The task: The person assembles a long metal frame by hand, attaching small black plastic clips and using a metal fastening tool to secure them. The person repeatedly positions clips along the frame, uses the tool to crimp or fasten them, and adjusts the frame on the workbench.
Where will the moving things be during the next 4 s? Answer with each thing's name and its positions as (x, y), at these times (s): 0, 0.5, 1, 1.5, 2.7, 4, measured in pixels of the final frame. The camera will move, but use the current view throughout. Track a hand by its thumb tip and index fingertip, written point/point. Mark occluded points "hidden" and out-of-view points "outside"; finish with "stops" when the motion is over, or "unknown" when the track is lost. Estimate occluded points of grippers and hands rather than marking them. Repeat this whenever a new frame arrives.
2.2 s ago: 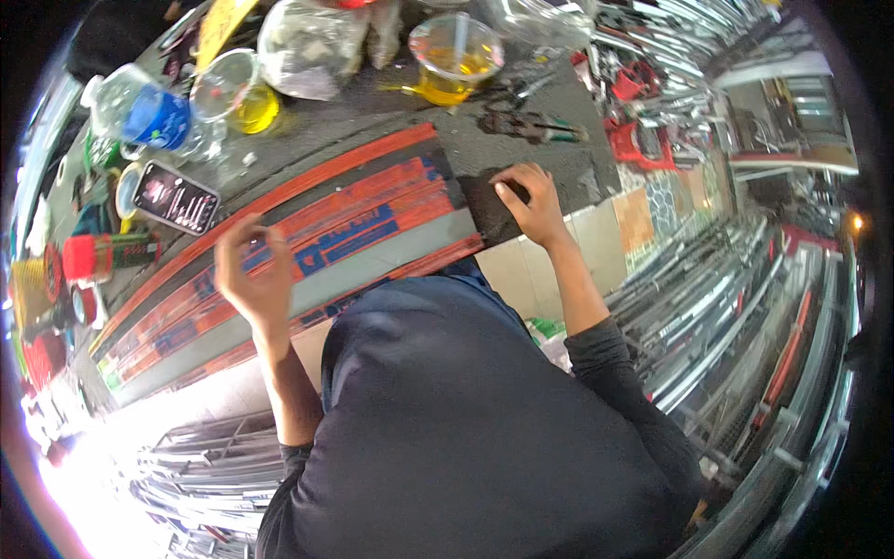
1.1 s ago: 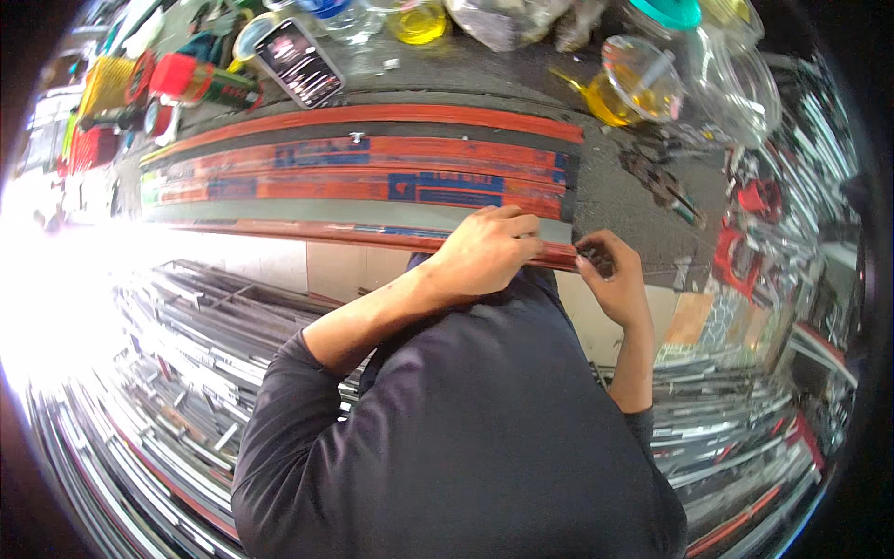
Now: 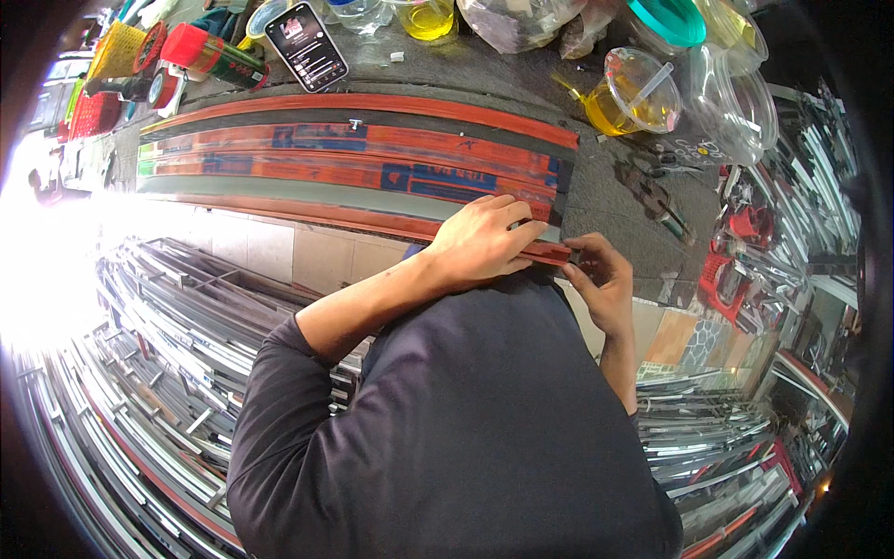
long red metal frame with gray mesh: (356, 170) (413, 163) (447, 167) (454, 169) (450, 168) (460, 172)
small black plastic clip: (576, 257) (570, 256) (566, 254) (565, 262) (570, 271) (568, 293)
left hand: (528, 262)/(539, 229) (527, 261)/(531, 229) (519, 259)/(526, 224) (520, 266)/(528, 232) (514, 272)/(530, 236) (503, 293)/(520, 259)
right hand: (563, 267)/(566, 245) (561, 273)/(572, 244) (554, 274)/(570, 244) (556, 279)/(570, 252) (560, 290)/(577, 258) (559, 315)/(578, 279)

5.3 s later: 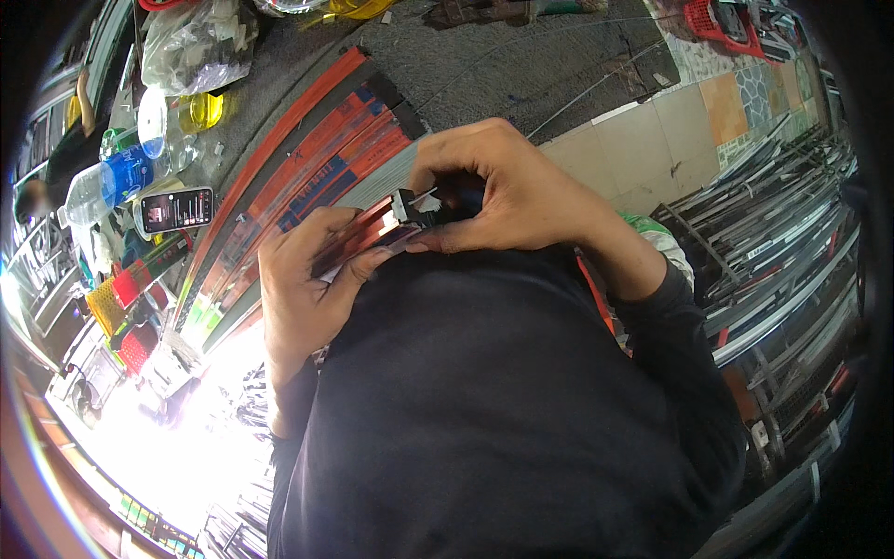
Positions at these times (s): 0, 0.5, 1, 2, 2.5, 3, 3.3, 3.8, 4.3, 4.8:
long red metal frame with gray mesh: (286, 203) (281, 205) (284, 208) (296, 198) (294, 186) (294, 183) (290, 182) (286, 184) (300, 205) (303, 224)
small black plastic clip: (405, 208) (410, 211) (420, 191) (436, 183) (435, 178) (435, 179) (431, 183) (426, 181) (465, 190) (470, 204)
green-handled metal snips: (510, 7) (510, 7) (510, 7) (523, 13) (536, 167) (522, 197) (528, 188) (517, 183) (542, 31) (516, 5)
left hand: (389, 251)/(360, 218) (392, 252)/(360, 218) (392, 236)/(365, 203) (394, 222)/(377, 188) (397, 217)/(383, 182) (396, 220)/(384, 186) (390, 221)/(378, 187) (388, 220)/(376, 186) (427, 219)/(425, 195) (437, 239)/(419, 212)
right hand: (424, 245)/(425, 205) (437, 234)/(438, 209) (427, 220)/(430, 196) (552, 27)/outside (537, 221)/(519, 210) (518, 246)/(513, 223) (524, 240)/(512, 220) (492, 255)/(496, 240) (575, 43)/outside (477, 228)/(453, 187)

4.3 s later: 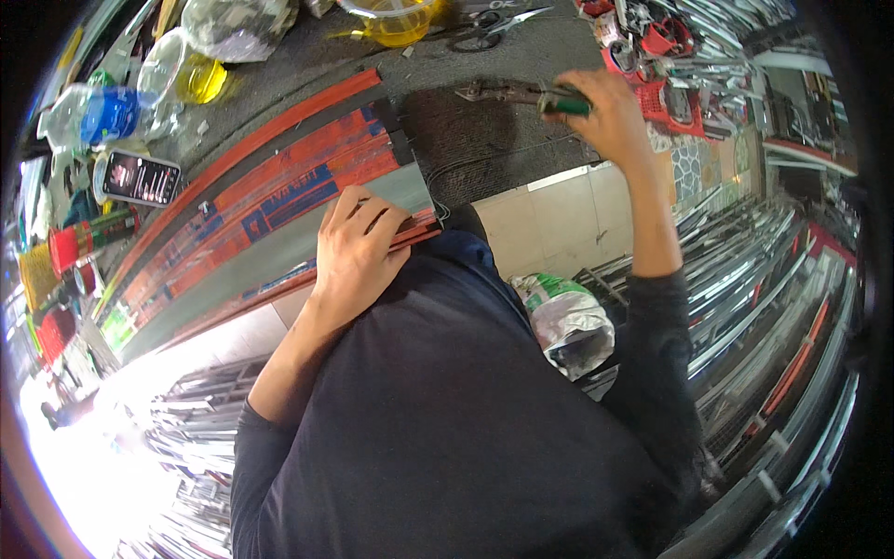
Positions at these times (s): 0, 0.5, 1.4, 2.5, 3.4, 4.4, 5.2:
long red metal frame with gray mesh: (251, 217) (252, 236) (254, 231) stops
green-handled metal snips: (528, 96) (513, 71) (513, 71) (527, 68) hidden (278, 93) (278, 93)
left hand: (397, 242)/(402, 217) (405, 261)/(398, 230) (412, 232)/(395, 202) (413, 215)/(395, 150) (404, 193)/(404, 161) (363, 180)/(387, 136) (366, 181)/(398, 134)
right hand: (552, 111)/(560, 75) (448, 253)/(434, 212) (631, 126)/(648, 130) (541, 94)/(535, 52) (353, 91)/(355, 86) (423, 181)/(422, 163) (438, 184)/(432, 159)

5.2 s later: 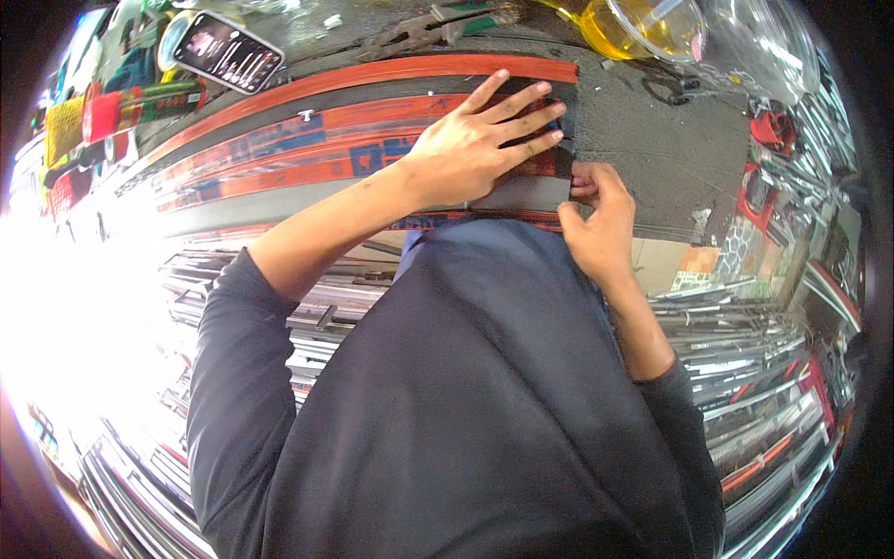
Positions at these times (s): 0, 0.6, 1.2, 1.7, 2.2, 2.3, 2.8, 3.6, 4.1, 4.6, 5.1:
long red metal frame with gray mesh: (332, 157) (332, 157) (347, 145) (327, 151) (338, 155) (348, 155) (346, 137) (346, 151) stops
thin gray cord: hidden hidden hidden hidden hidden hidden hidden hidden hidden (699, 185) (734, 204)
left hand: (503, 161)/(560, 136) (371, 184)/(363, 155) (267, 216)/(248, 227) (274, 208)/(279, 216) (284, 225)/(280, 244) (287, 231)/(275, 246) (506, 219)/(550, 137) (525, 225)/(575, 158) (577, 247)/(561, 239) (669, 224)/(662, 208) (730, 201)/(725, 188)
right hand: (570, 200)/(575, 172) (571, 126)/(579, 104) (487, 93)/(516, 51) (489, 89)/(527, 52) (531, 116)/(556, 82) (582, 133)/(606, 106) (647, 235)/(635, 238) (609, 206)/(623, 189) (569, 134)/(571, 119) (736, 195)/(730, 190) (734, 192)/(729, 193)

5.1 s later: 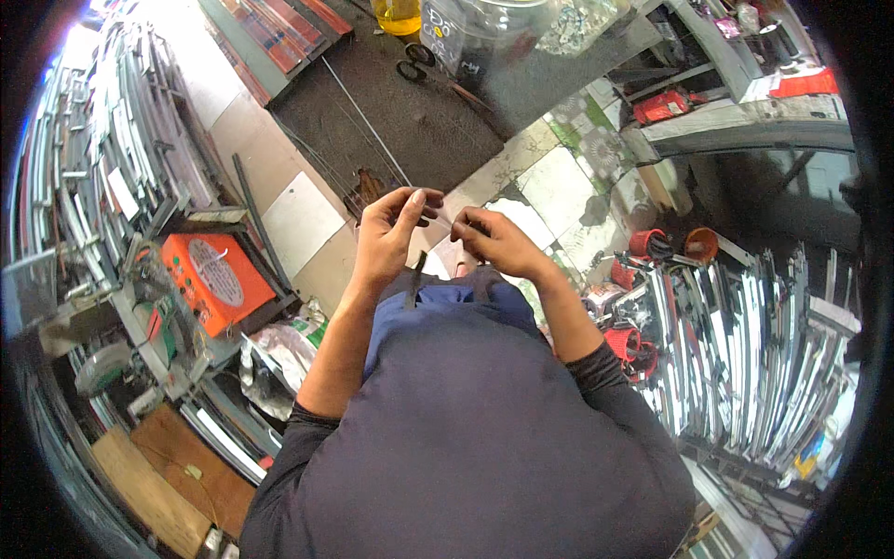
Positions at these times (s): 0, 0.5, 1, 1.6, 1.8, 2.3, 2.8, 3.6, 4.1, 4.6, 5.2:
thin gray cord: (384, 147) (407, 162) (397, 162) (447, 175) (460, 181) (465, 197) (451, 243) (543, 287) (589, 322) (575, 341) (610, 369)
left hand: (417, 193)/(433, 199) (422, 226)/(434, 221) (469, 259)/(481, 258) (484, 365)/(487, 357) (480, 388)/(483, 379) (521, 399)/(524, 382) (534, 361)/(542, 347) (589, 355)/(596, 347) (611, 420)/(614, 404) (615, 436)/(613, 412) (631, 465)/(629, 439)
right hand: (454, 229)/(455, 238) (491, 257)/(487, 267) (416, 215)/(416, 207) (539, 259)/(533, 267) (564, 281)/(565, 295) (568, 314)/(560, 314) (527, 394)/(510, 345) (641, 405)/(610, 457) (653, 420)/(634, 420) (596, 383)/(582, 367) (633, 373)/(626, 378)

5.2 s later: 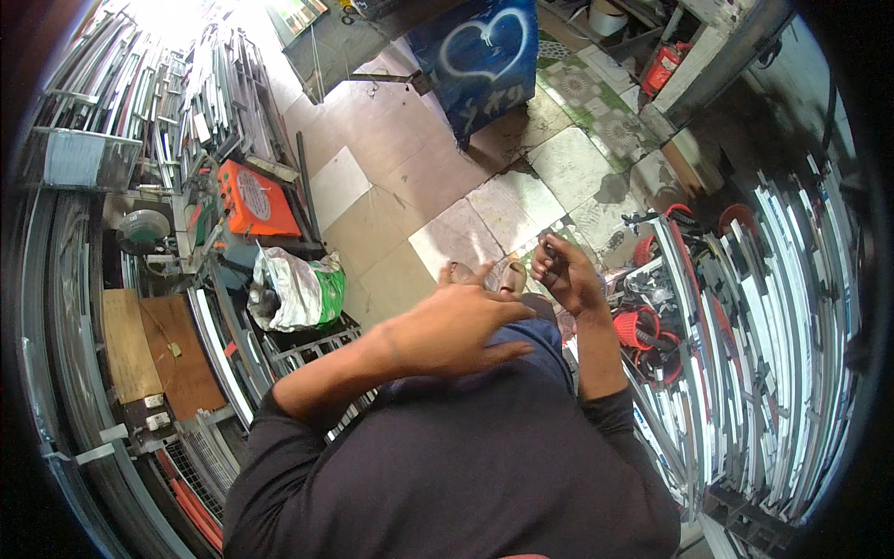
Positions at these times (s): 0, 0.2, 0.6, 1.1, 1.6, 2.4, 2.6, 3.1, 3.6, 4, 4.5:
thin gray cord: (447, 157) (439, 182) (427, 147) (361, 130) (358, 150) (365, 200) (373, 209) (379, 190) (381, 220) (391, 207) (424, 164)
left hand: (520, 354)/(525, 311) (436, 355)/(434, 309) (372, 301)/(380, 314) (320, 309)/(339, 299) (303, 334)/(325, 321) (439, 365)/(452, 325) (446, 361)/(458, 326) (453, 364)/(461, 329) (413, 392)/(412, 374) (349, 348)/(355, 341) (429, 320)/(437, 322)
right hand: (549, 235)/(540, 243) (542, 236)/(534, 243) (543, 242)/(531, 246) (530, 239)/(523, 241) (524, 243)/(515, 233) (479, 296)/(464, 276) (473, 295)/(462, 275) (487, 288)/(478, 287) (547, 280)/(537, 298) (546, 277)/(537, 294) (530, 283)/(525, 289)

